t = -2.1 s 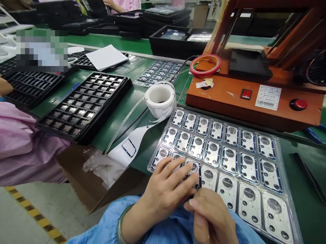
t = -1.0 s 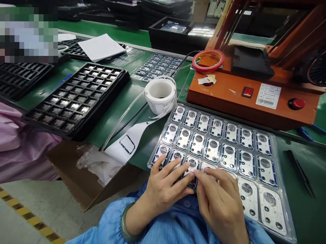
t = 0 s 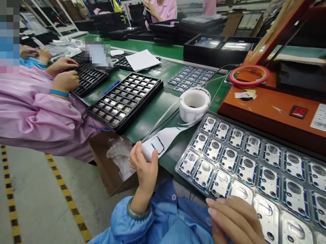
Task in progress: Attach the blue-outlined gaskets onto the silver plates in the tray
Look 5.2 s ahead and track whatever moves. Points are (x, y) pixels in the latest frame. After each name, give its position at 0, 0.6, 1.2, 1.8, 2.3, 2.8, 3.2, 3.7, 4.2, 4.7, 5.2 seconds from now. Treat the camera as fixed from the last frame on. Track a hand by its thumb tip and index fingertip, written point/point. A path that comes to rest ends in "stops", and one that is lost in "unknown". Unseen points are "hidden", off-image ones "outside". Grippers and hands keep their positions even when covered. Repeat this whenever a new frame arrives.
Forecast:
blue-outlined gasket: (157, 146) (157, 142) (156, 143) (157, 146) (155, 147) (156, 152) (185, 165) (196, 173) (200, 168) (201, 173) (244, 196)
left hand: (156, 151)/(141, 142) (159, 149)/(143, 136) (154, 147)/(153, 142) (153, 152)/(156, 149) (149, 154)/(151, 152) (149, 158)/(151, 155) (170, 166)/(178, 162) (176, 173)/(186, 164) (184, 169)/(189, 168) (191, 171)/(191, 175) (226, 193)/(228, 195)
right hand: (216, 212)/(209, 213) (156, 228)/(146, 225) (163, 211)/(157, 213) (166, 186)/(154, 175) (171, 154)/(165, 141) (175, 158)/(170, 149) (196, 170)/(193, 163) (210, 186)/(211, 196) (210, 184)/(210, 191) (214, 190)/(212, 195) (257, 218)/(256, 217)

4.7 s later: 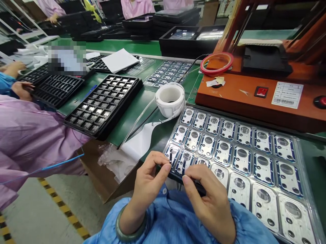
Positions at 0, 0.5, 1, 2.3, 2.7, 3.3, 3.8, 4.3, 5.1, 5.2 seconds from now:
blue-outlined gasket: (177, 164) (218, 178) (222, 179) (220, 179) stops
left hand: (168, 164)/(168, 168) (202, 179)/(203, 180) (211, 181)/(211, 182) (210, 180)/(211, 183) (212, 182)/(213, 184) (210, 180)/(210, 181) (208, 179)/(209, 179) (208, 178)/(209, 180) stops
right hand: (188, 178)/(186, 183) (228, 195)/(226, 194) (229, 195)/(229, 202) (227, 192)/(228, 201) (228, 193)/(228, 202) (226, 192)/(227, 201) (226, 191)/(226, 199) (228, 196)/(226, 196) (227, 191)/(232, 206) (228, 193)/(229, 203)

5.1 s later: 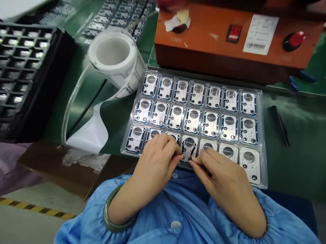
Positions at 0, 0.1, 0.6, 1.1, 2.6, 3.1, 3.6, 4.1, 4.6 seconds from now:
blue-outlined gasket: (188, 151) (189, 151) (176, 153) (168, 145) (166, 157) (165, 159) (164, 162) (165, 170) (163, 174)
silver plate: (188, 149) (189, 149) (176, 148) (169, 141) (168, 154) (167, 157) (166, 161) (167, 168) (166, 172)
left hand: (177, 154)/(177, 156) (178, 155)/(177, 157) (164, 161)/(163, 156) (162, 152)/(154, 138) (158, 155)/(161, 137) (155, 157)/(158, 142) (148, 160)/(155, 144) (152, 165)/(155, 154) (151, 166)/(154, 161)
right hand: (196, 161)/(201, 173) (197, 163)/(198, 172) (190, 167)/(186, 167) (181, 157)/(177, 148) (181, 168)/(175, 168) (180, 169)/(174, 170) (180, 171)/(174, 170) (181, 176)/(177, 180) (179, 181)/(175, 184)

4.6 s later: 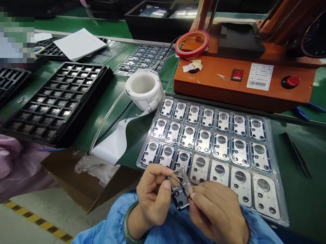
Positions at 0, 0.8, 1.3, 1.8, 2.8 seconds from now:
blue-outlined gasket: (178, 190) (180, 186) (180, 185) (183, 183) (189, 184)
silver plate: (181, 188) (181, 183) (181, 183) (184, 181) (189, 183)
left hand: (167, 180)/(172, 176) (168, 172)/(173, 167) (168, 173)/(173, 168) (172, 171)/(173, 164) (178, 171)/(181, 171)
right hand: (193, 200)/(188, 202) (192, 198)/(188, 200) (191, 196)/(187, 199) (198, 200)/(195, 192) (197, 183)/(194, 180)

